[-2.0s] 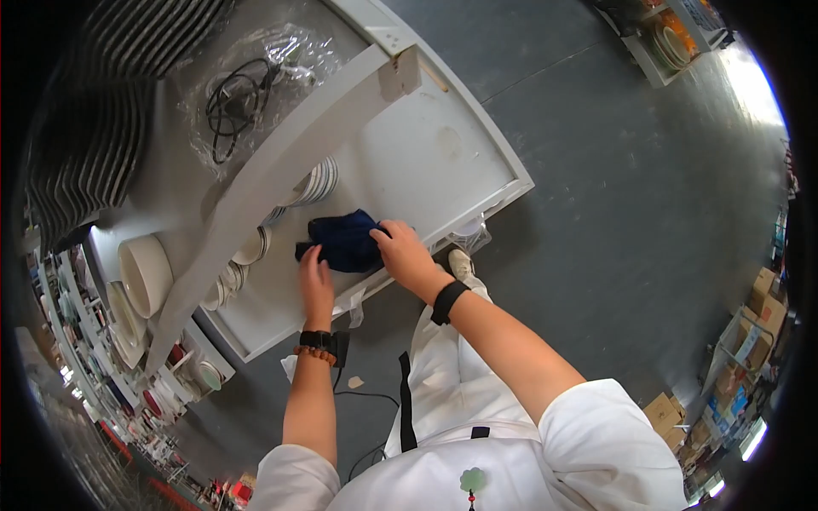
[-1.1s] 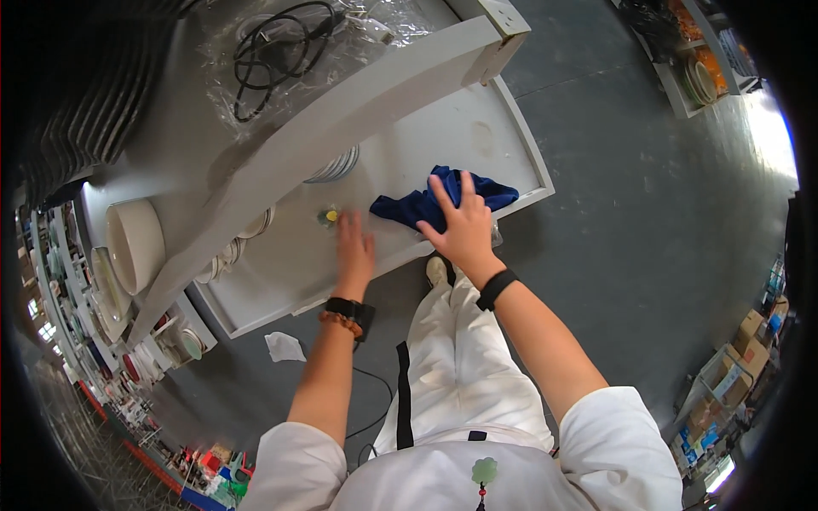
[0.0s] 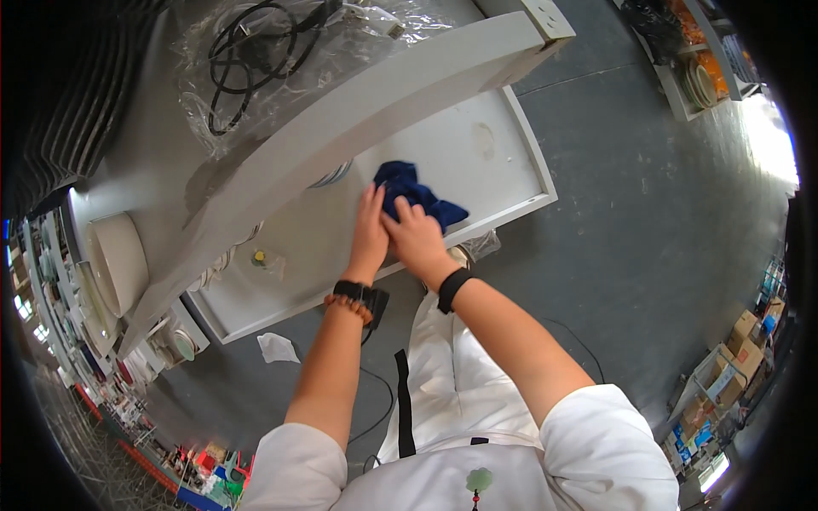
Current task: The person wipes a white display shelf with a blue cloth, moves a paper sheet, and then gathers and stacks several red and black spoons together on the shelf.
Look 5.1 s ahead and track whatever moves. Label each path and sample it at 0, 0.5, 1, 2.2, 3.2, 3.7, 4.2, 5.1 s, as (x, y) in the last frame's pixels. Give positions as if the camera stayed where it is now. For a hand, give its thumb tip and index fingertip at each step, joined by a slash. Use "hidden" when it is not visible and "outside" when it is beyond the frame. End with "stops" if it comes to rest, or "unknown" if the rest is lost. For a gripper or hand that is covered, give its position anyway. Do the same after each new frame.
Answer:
dark blue cloth: (412, 194) (454, 191) (393, 221) (457, 204) (447, 188) (441, 187) (440, 198) (449, 181)
left hand: (379, 211)/(382, 186) (425, 217)/(424, 188) (360, 263)/(367, 234) (375, 224)/(365, 200) (417, 212)/(410, 185) stops
right hand: (393, 234)/(382, 210) (429, 227)/(426, 196) (413, 254)/(405, 241) (492, 209)/(512, 181) (458, 159)/(465, 129) (454, 194)/(462, 162) (457, 217)/(470, 185) (456, 145)/(469, 120)

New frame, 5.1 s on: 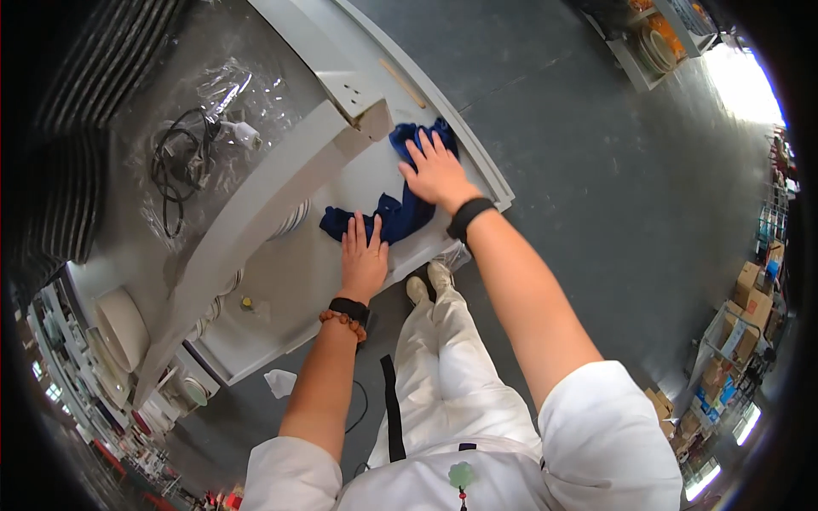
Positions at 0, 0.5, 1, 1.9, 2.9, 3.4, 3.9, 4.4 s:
dark blue cloth: (403, 207) (397, 218) (406, 225) (412, 225) (394, 210) (412, 223) (410, 224) (396, 210)
right hand: (403, 172)/(413, 144) (411, 216)/(420, 181) (421, 221)/(458, 191) (426, 212)/(463, 185) (427, 197)/(416, 165) (437, 208)/(455, 181) (449, 215)/(455, 199) (426, 209)/(432, 193)

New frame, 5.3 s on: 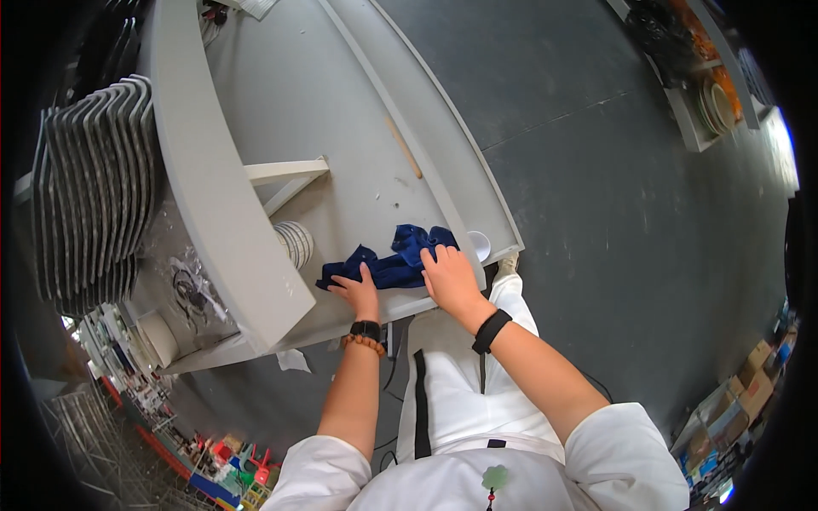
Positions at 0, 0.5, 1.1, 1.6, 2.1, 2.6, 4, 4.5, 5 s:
dark blue cloth: (394, 263) (382, 234) (372, 218) (370, 219) (389, 215) (398, 215) (414, 226) (391, 182) (405, 206)
left hand: (363, 262)/(332, 271) (341, 215)/(324, 201) (322, 214)/(302, 200) (304, 211)/(283, 209) (360, 209)/(350, 180) (373, 213)/(368, 181) (396, 225)/(396, 194) (378, 197)/(381, 165) (395, 229)/(397, 198)
right hand: (429, 273)/(425, 253) (428, 260)/(407, 235) (413, 243)/(392, 215) (417, 245)/(392, 216) (424, 250)/(401, 222) (430, 255)/(407, 227) (435, 266)/(421, 241) (408, 219)/(401, 179) (421, 242)/(410, 209)

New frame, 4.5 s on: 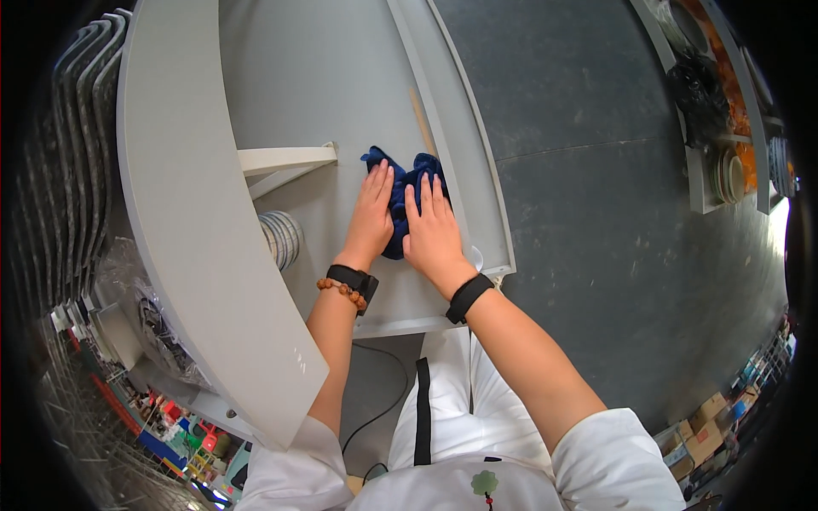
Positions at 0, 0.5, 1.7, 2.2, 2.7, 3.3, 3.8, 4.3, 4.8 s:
dark blue cloth: (401, 192) (411, 221) (406, 168) (428, 235) (461, 295) (445, 207) (462, 281) (432, 259) (442, 265)
left hand: (382, 205)/(394, 169) (395, 244)/(405, 210) (401, 203)/(397, 168) (422, 269)/(419, 237) (429, 309)/(438, 279) (438, 227)/(449, 198) (441, 309)/(452, 278) (408, 270)/(385, 256) (453, 273)/(424, 261)
right hand: (412, 236)/(414, 191) (421, 263)/(416, 226) (409, 209)/(409, 174) (426, 277)/(430, 241) (479, 318)/(488, 289) (443, 230)/(454, 210) (466, 304)/(477, 289) (477, 288)/(482, 256) (492, 293)/(485, 267)

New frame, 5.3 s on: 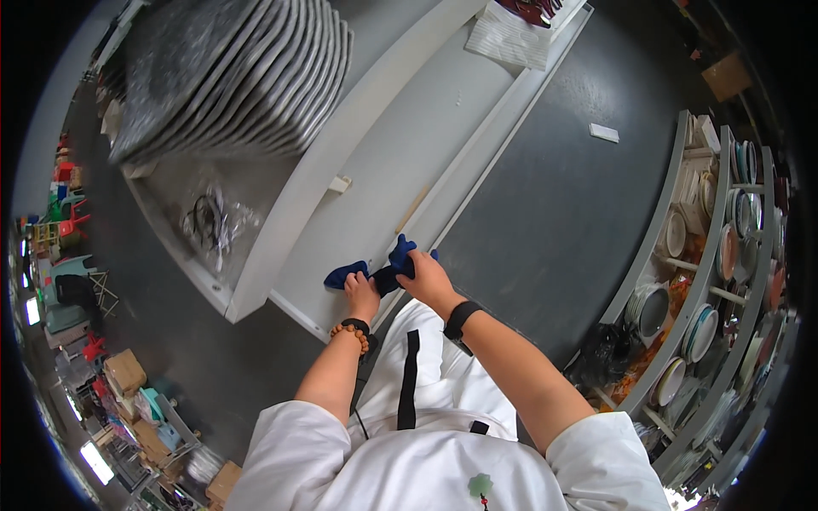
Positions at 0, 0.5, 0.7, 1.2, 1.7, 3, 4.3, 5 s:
dark blue cloth: (382, 273) (408, 227) (358, 269) (332, 292) (332, 284) (380, 219) (388, 217) (397, 207)
left hand: (374, 279)/(364, 270) (382, 244)/(377, 238) (311, 285)/(307, 283) (301, 300)/(283, 290) (312, 279)/(297, 257) (357, 233)/(345, 208) (367, 227)/(346, 204) (376, 221)/(359, 192)
right hand: (401, 277)/(410, 258) (432, 201)/(436, 188) (390, 260)/(392, 248) (365, 304)/(347, 291) (357, 302)/(355, 289) (411, 232)/(397, 211) (422, 233)/(404, 211) (423, 229)/(409, 208)

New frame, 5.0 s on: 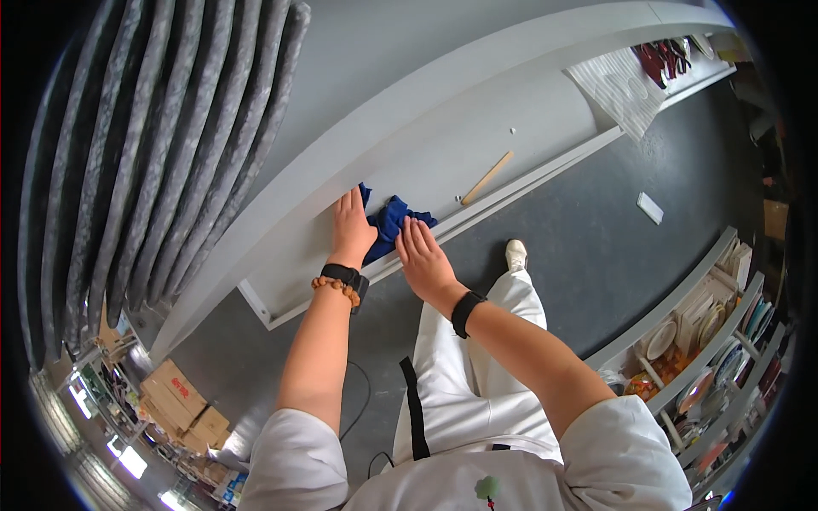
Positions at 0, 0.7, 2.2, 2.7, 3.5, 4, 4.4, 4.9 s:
dark blue cloth: (389, 221) (405, 200) (294, 214) (270, 210) (293, 274) (364, 229) (433, 173) (454, 104)
left hand: (361, 224)/(354, 184) (403, 219)/(397, 209) (321, 253)/(308, 245) (329, 246)/(321, 242) (334, 248)/(321, 244) (429, 218)/(424, 213) (472, 200)/(464, 195) (454, 204)/(445, 188)
right hand: (406, 261)/(401, 231) (432, 194)/(428, 160) (259, 206)/(244, 182) (227, 202)/(216, 187) (283, 289)/(270, 306) (356, 233)/(341, 259) (433, 138)/(413, 157) (402, 32)/(410, 8)

